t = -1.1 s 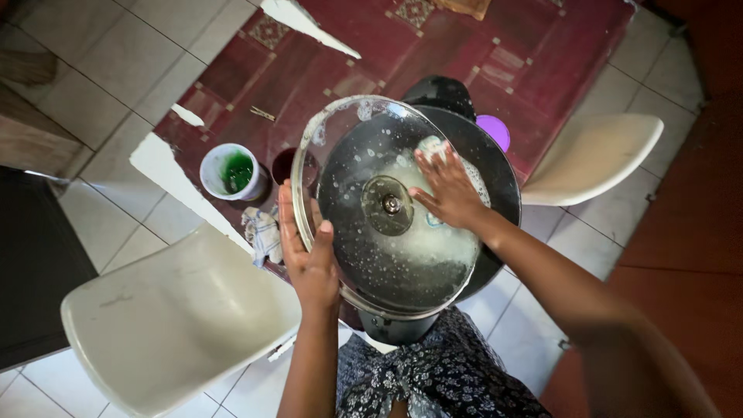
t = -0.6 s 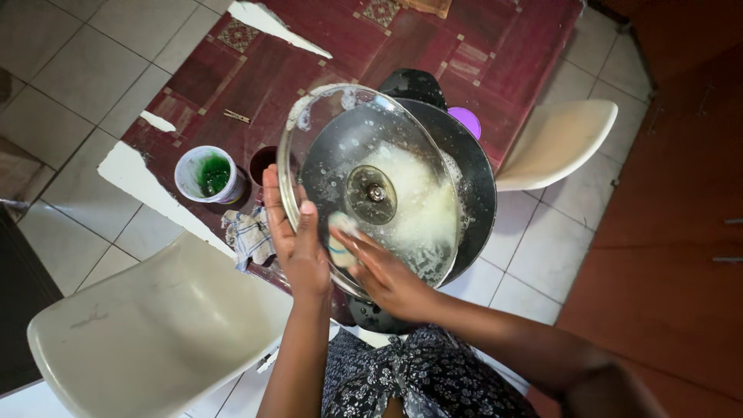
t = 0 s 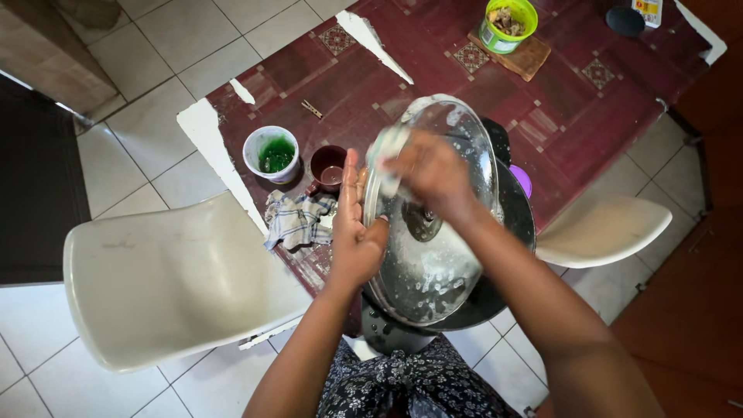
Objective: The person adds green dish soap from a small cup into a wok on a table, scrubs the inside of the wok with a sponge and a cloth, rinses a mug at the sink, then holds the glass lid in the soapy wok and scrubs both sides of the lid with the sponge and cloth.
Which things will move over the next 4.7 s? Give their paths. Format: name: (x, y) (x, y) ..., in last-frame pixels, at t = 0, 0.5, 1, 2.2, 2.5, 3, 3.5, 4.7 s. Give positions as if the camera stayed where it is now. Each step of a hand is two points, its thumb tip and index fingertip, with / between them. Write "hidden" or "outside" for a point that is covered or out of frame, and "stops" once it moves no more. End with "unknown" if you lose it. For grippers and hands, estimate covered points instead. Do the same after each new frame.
glass lid with black knob: (427, 211) (434, 194) (448, 194) (441, 200) (410, 192) (456, 195) (478, 198) (503, 199)
soapy dishcloth: (387, 158) (457, 117) (410, 165) (476, 189) (436, 250) (459, 228) hidden hidden
left hand: (379, 225)/(354, 151) (380, 210)/(379, 131) (386, 215)/(393, 141) (378, 259)/(389, 203) (372, 271)/(358, 230) (399, 256)/(408, 207) (453, 261)/(453, 213) (361, 212)/(379, 228)
right hand: (401, 173)/(382, 165) (466, 113)/(459, 93) (424, 180)/(415, 169) (487, 178)/(494, 172) (447, 232)/(457, 229) (448, 248)/(459, 223) (459, 280)/(451, 263) (673, 200)/(644, 208)

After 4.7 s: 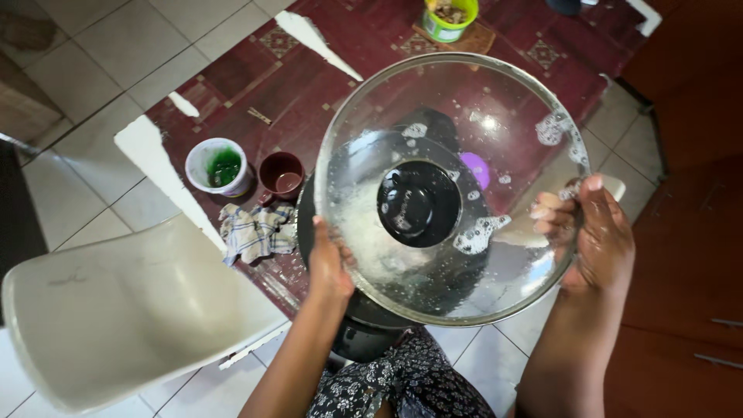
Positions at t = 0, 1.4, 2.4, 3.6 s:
glass lid with black knob: (447, 192) (368, 206) (338, 223) (305, 216)
soapy dishcloth: hidden (397, 270) (388, 220) (395, 218)
left hand: (314, 219)/(335, 233) (327, 253)/(328, 275) (269, 265)/(285, 281) (240, 309)/(270, 311)
right hand: (597, 177)/(575, 186) (388, 248)/(392, 238) (392, 214)/(382, 206) (379, 150)/(378, 156)

